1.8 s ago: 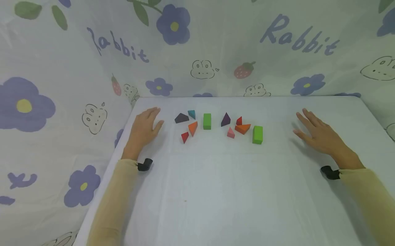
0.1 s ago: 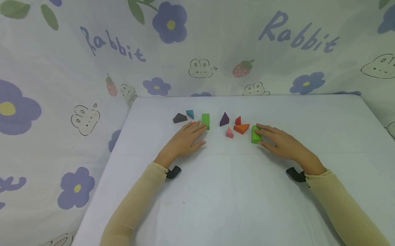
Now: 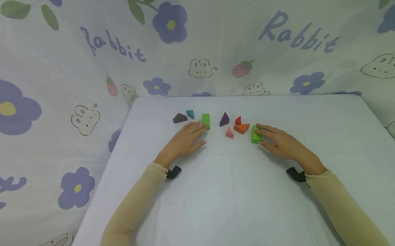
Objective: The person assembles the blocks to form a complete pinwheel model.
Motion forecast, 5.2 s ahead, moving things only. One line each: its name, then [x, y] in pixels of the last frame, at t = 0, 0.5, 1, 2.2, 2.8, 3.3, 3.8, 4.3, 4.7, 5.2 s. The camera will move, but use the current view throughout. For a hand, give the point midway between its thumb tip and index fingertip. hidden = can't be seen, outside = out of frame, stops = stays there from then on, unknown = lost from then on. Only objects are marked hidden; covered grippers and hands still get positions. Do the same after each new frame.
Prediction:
green rectangular block: [206, 121] [207, 126] [207, 132] [208, 132] [208, 133] [208, 132] [208, 132] [208, 132] [205, 133] [205, 135]
green rectangular block: [256, 134] [256, 134] [256, 134] [228, 153] [209, 154] stops
left hand: [202, 135] [201, 138] [202, 144] [197, 136] [197, 136] [198, 135] [196, 145] [202, 142] [202, 145] [203, 147]
right hand: [256, 138] [256, 139] [256, 139] [231, 161] [212, 163] [215, 154] [229, 141] stops

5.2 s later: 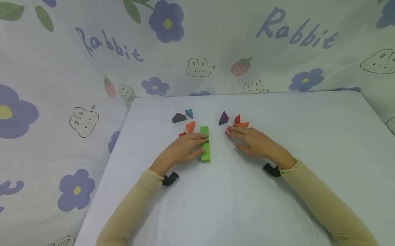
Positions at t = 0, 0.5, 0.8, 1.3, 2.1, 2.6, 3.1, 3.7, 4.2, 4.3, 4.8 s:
pink triangular block: [228, 132] [228, 132] [228, 132] [228, 132] [229, 132] [227, 131] [226, 131] [216, 129] [211, 126] [210, 125] [206, 124]

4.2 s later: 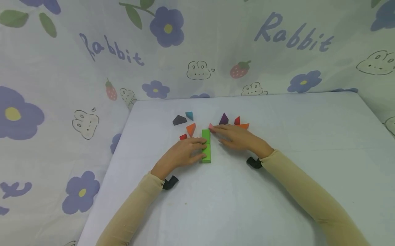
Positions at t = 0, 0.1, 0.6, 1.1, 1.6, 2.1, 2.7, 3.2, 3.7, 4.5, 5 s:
right hand: [212, 136] [211, 135] [207, 133] [206, 133] [206, 135] [206, 135] [210, 135] [206, 134] [211, 130] [224, 121] [221, 124]

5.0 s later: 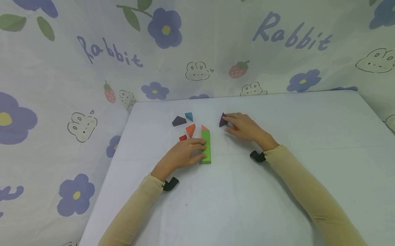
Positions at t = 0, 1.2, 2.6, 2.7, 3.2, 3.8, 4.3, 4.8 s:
purple quadrilateral block: [223, 121] [218, 122] [213, 126] stops
right hand: [221, 124] [216, 129] [215, 129] [215, 129] [210, 130] [209, 131] stops

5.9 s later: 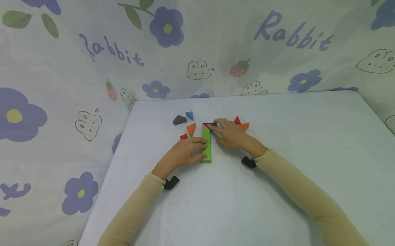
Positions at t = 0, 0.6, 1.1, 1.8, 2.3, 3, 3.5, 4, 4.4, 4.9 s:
red triangular block: [238, 120] [238, 120] [235, 120] [231, 120] [229, 119] [223, 120] [215, 119] [210, 120] stops
right hand: [208, 133] [232, 123] [234, 126] [231, 125] [227, 125] [224, 124] [216, 124] [211, 125] stops

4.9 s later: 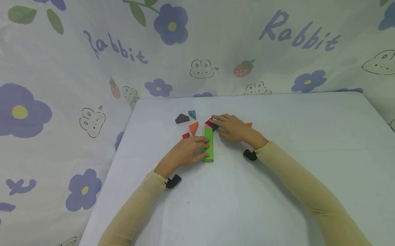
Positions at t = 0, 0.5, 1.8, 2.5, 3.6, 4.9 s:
orange quadrilateral block: [249, 124] [249, 124] hidden [245, 127] [239, 123] [227, 113]
right hand: [211, 126] [211, 126] [217, 126] [246, 128] [242, 135] [228, 117]

